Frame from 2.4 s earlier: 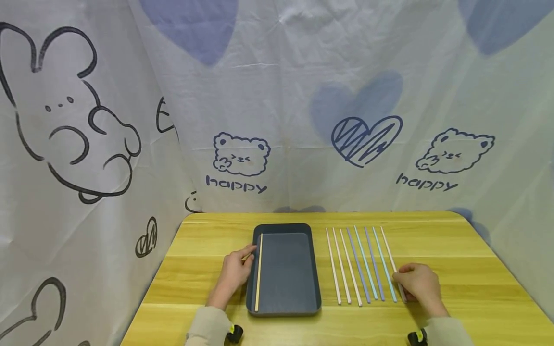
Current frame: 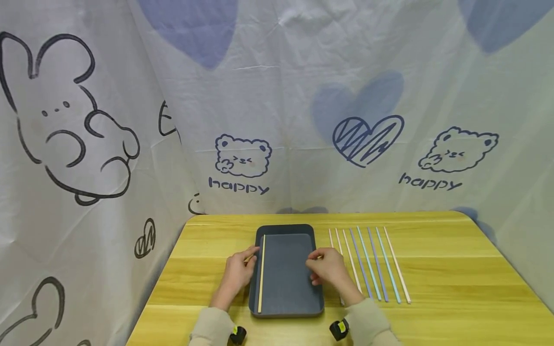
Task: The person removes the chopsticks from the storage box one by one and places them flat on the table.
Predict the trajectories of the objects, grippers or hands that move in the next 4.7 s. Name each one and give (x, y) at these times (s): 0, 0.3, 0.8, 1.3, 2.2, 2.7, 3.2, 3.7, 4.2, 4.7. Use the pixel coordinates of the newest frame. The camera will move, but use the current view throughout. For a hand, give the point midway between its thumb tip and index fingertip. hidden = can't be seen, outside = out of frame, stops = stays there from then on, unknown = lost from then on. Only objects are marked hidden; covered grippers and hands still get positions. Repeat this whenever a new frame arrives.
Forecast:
right hand: (304, 257) (295, 262) (280, 269) (270, 277) (262, 280) (262, 282) (262, 282) (263, 283) (265, 285) (268, 282)

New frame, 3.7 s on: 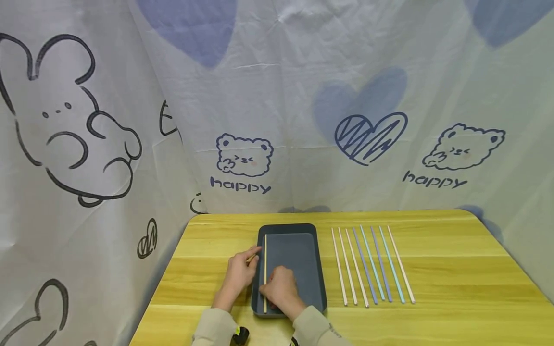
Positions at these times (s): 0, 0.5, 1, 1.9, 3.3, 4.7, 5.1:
yellow chopstick: (266, 272) (269, 272) (272, 269) (287, 258) (333, 243) (387, 252) (396, 254)
right hand: (266, 283) (267, 285) (271, 282) (284, 264) (328, 250) (380, 255) (389, 255)

